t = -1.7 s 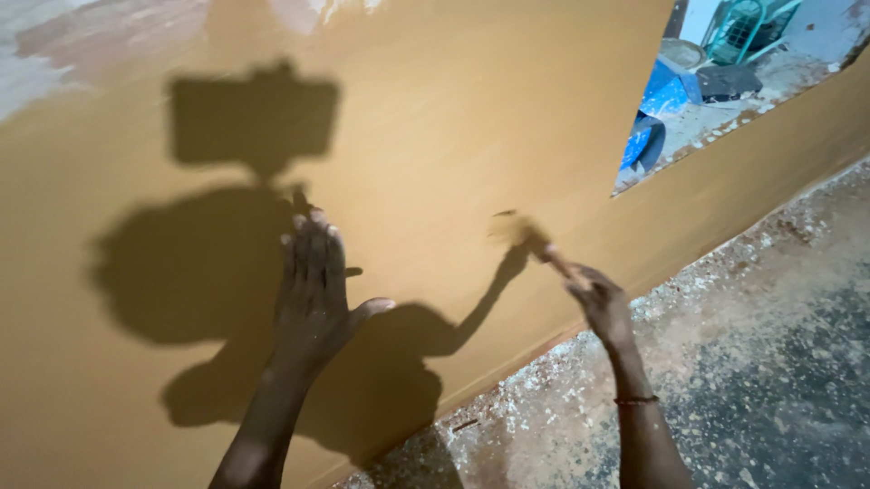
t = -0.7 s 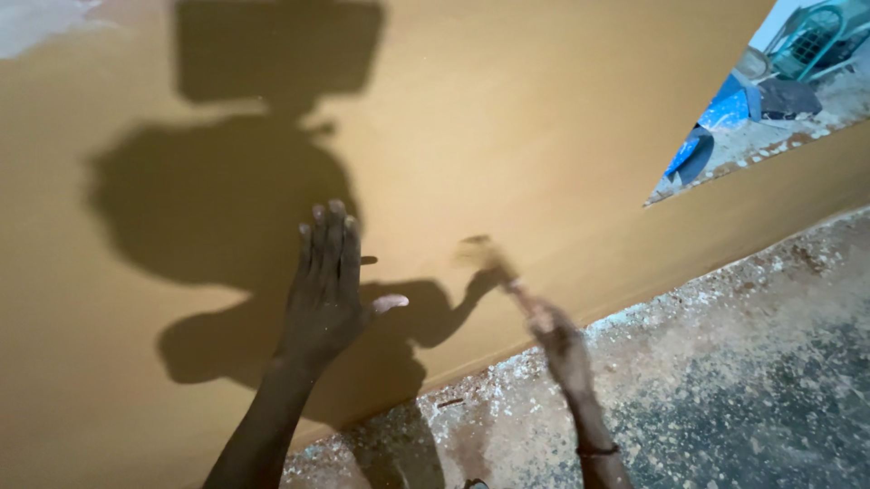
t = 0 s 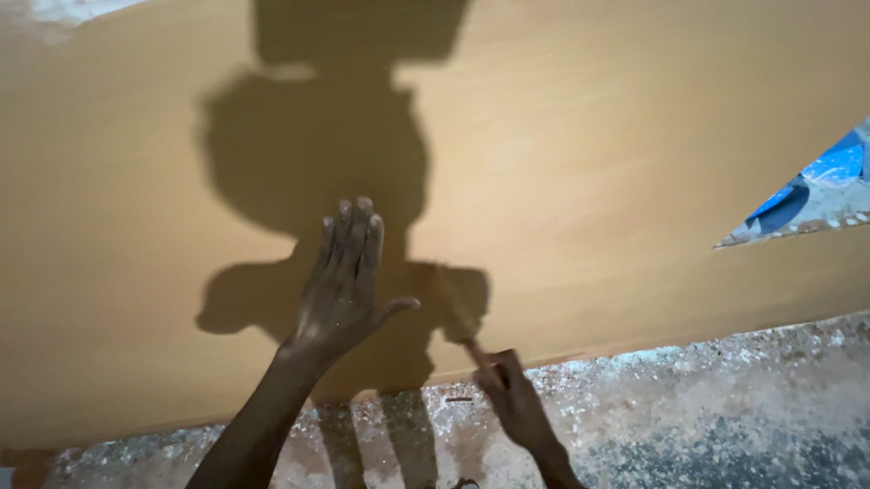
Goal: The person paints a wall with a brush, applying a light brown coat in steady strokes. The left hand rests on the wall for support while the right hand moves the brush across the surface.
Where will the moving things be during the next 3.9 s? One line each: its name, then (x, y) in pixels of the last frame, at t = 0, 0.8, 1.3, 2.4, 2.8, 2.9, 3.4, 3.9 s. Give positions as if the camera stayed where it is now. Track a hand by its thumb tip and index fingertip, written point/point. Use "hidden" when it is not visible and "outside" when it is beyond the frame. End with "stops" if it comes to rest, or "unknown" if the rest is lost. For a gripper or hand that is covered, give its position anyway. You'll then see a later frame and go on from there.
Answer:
paintbrush with wooden handle: (466, 333) (437, 302) (550, 310) (468, 333) (290, 374) (332, 339) (474, 330) (259, 333)
left hand: (416, 309)/(371, 220) (315, 331)/(253, 239) (275, 332)/(202, 242) (168, 362)/(89, 275) (180, 374)/(77, 289) (180, 382)/(76, 296) (175, 403)/(68, 322) (102, 373)/outside
right hand: (483, 373)/(489, 368) (436, 349)/(451, 332) (539, 349)/(553, 339) (442, 374)/(467, 361) (312, 406)/(319, 380) (352, 380)/(361, 358) (456, 358)/(475, 354) (278, 376)/(296, 358)

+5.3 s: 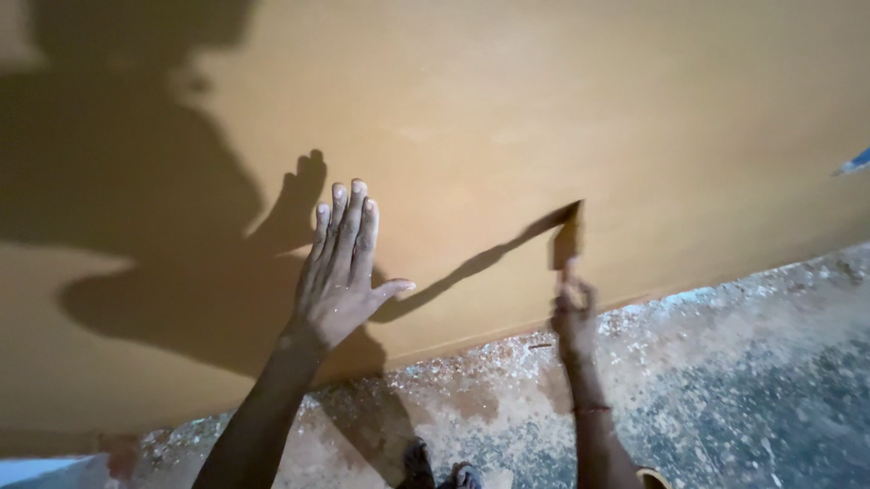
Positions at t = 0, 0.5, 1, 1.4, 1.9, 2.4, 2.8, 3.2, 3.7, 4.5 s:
paintbrush with wooden handle: (567, 262) (558, 245) (451, 251) (383, 277) (414, 274) (472, 253) (427, 220) (377, 229) (449, 228) (430, 286)
left hand: (412, 290)/(368, 200) (413, 319)/(362, 231) (343, 309)/(279, 214) (262, 303)/(171, 209) (249, 309)/(172, 209) (215, 308)/(102, 209) (211, 314)/(83, 212) (215, 326)/(95, 230) (216, 343)/(118, 252) (136, 350)/(38, 254)
right hand: (559, 293)/(567, 283) (562, 282)/(569, 271) (461, 298)/(463, 277) (402, 318)/(409, 297) (411, 319)/(421, 302) (470, 297)/(481, 283) (423, 274)/(438, 251) (396, 282)/(407, 262) (446, 282)/(459, 262) (416, 320)/(431, 307)

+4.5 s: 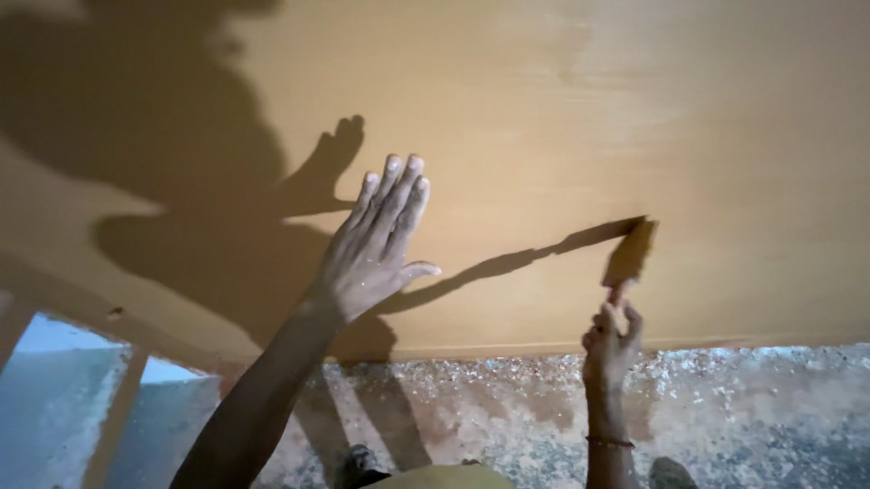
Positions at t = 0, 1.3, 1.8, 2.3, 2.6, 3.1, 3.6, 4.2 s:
paintbrush with wooden handle: (620, 280) (383, 295) (676, 288) (404, 301) (487, 272) (343, 277) (396, 278) (207, 323)
left hand: (439, 277)/(421, 178) (334, 278)/(288, 170) (369, 277)/(335, 173) (372, 268)/(338, 163) (331, 263)/(287, 159) (230, 260)/(163, 151) (174, 260)/(94, 147) (163, 269)/(72, 160)
right hand: (602, 309)/(613, 300) (407, 329)/(411, 308) (656, 312)/(670, 308) (427, 337)/(434, 315) (485, 316)/(500, 294) (338, 327)/(355, 302) (384, 328)/(401, 306) (232, 365)/(238, 326)

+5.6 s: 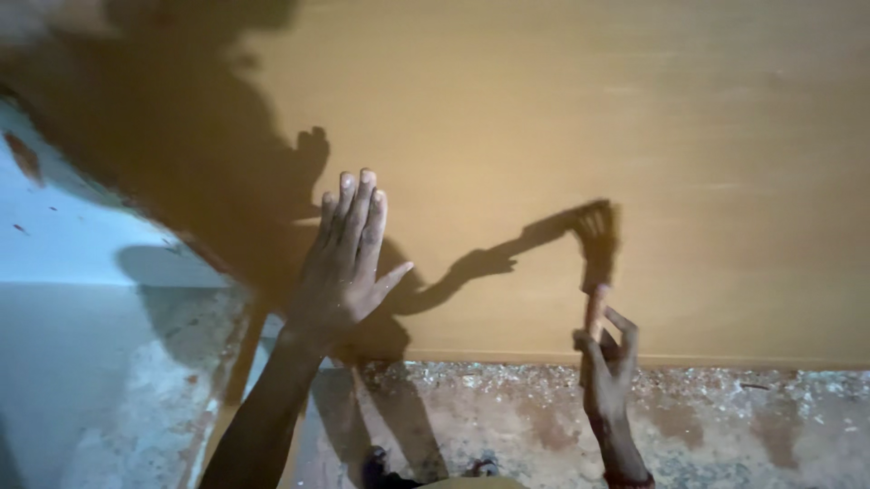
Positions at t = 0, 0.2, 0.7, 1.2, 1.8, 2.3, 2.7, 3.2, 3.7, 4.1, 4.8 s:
paintbrush with wooden handle: (597, 283) (590, 290) (309, 314) (340, 313) (300, 291) (286, 265) (319, 278) (350, 268) (443, 243) (324, 303) (453, 289)
left hand: (410, 269)/(377, 192) (377, 269)/(341, 192) (265, 262)/(236, 203) (244, 268)/(193, 206) (224, 279)/(168, 217) (216, 281)/(155, 218) (214, 280)/(152, 218) (225, 276)/(162, 213) (236, 278)/(184, 213) (233, 272)/(195, 213) (256, 275)/(218, 208)
right hand: (583, 333)/(601, 313) (557, 324)/(580, 313) (328, 348)/(329, 317) (349, 355)/(358, 328) (311, 331)/(319, 304) (303, 314)/(312, 290) (324, 328)/(335, 302) (353, 328)/(363, 296) (428, 308)/(441, 280) (342, 350)/(352, 329) (432, 324)/(451, 316)

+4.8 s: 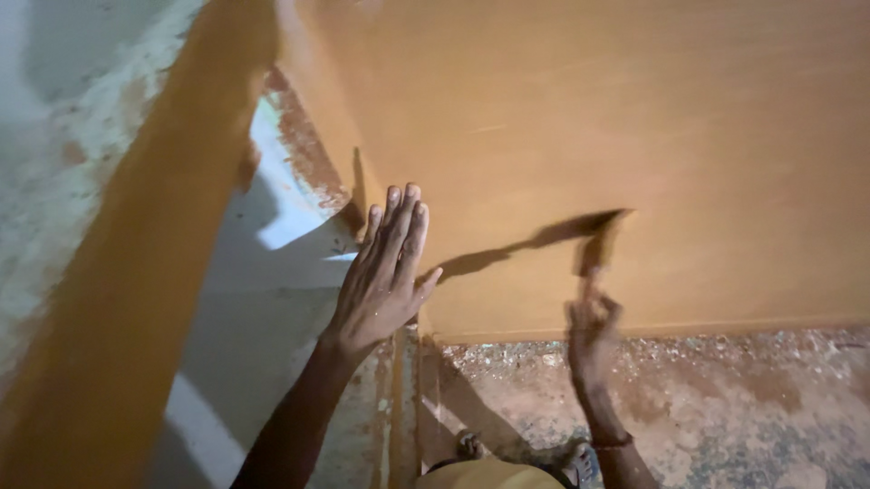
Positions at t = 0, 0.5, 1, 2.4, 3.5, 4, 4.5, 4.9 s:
paintbrush with wooden handle: (593, 270) (635, 253) (637, 265) outside outside outside outside outside
left hand: (440, 272)/(419, 203) (483, 248)/(461, 175) (549, 240)/(542, 154) (695, 236)/(723, 151) (816, 231)/outside outside outside outside
right hand: (574, 308)/(593, 298) (640, 299)/(655, 281) (649, 307)/(655, 292) outside outside outside outside outside

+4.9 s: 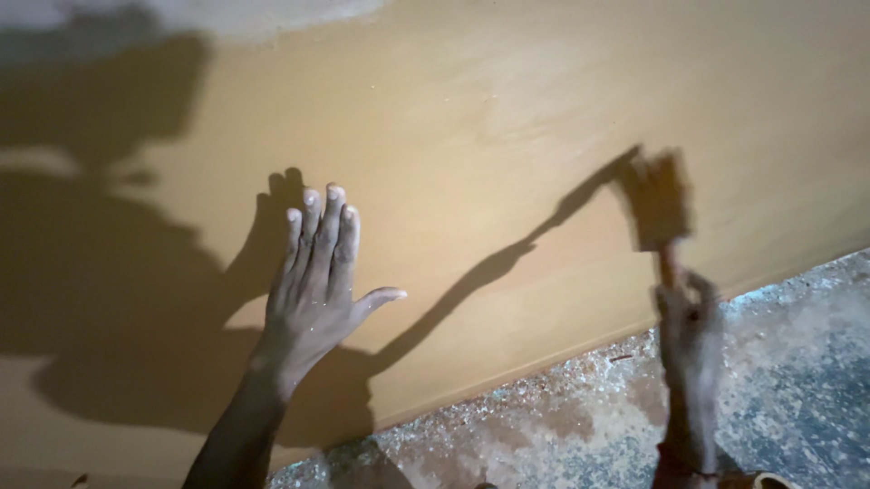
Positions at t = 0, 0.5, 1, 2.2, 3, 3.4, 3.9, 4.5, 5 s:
paintbrush with wooden handle: (662, 236) (460, 299) (779, 183) (628, 205) (688, 201) (711, 202) (685, 223) (801, 214) (662, 260)
left hand: (403, 299)/(348, 206) (453, 323)/(394, 218) (436, 284)/(392, 187) (509, 274)/(487, 171) (567, 251)/(558, 146) (614, 243)/(618, 138) (634, 246)/(638, 142) (661, 253)/(672, 153) (683, 261)/(689, 164)
right hand: (658, 285)/(680, 277) (520, 339)/(509, 308) (756, 229)/(780, 220) (662, 261)/(665, 237) (705, 252)/(715, 229) (729, 242)/(735, 221) (709, 269)/(709, 248) (792, 251)/(804, 242) (694, 292)/(693, 272)

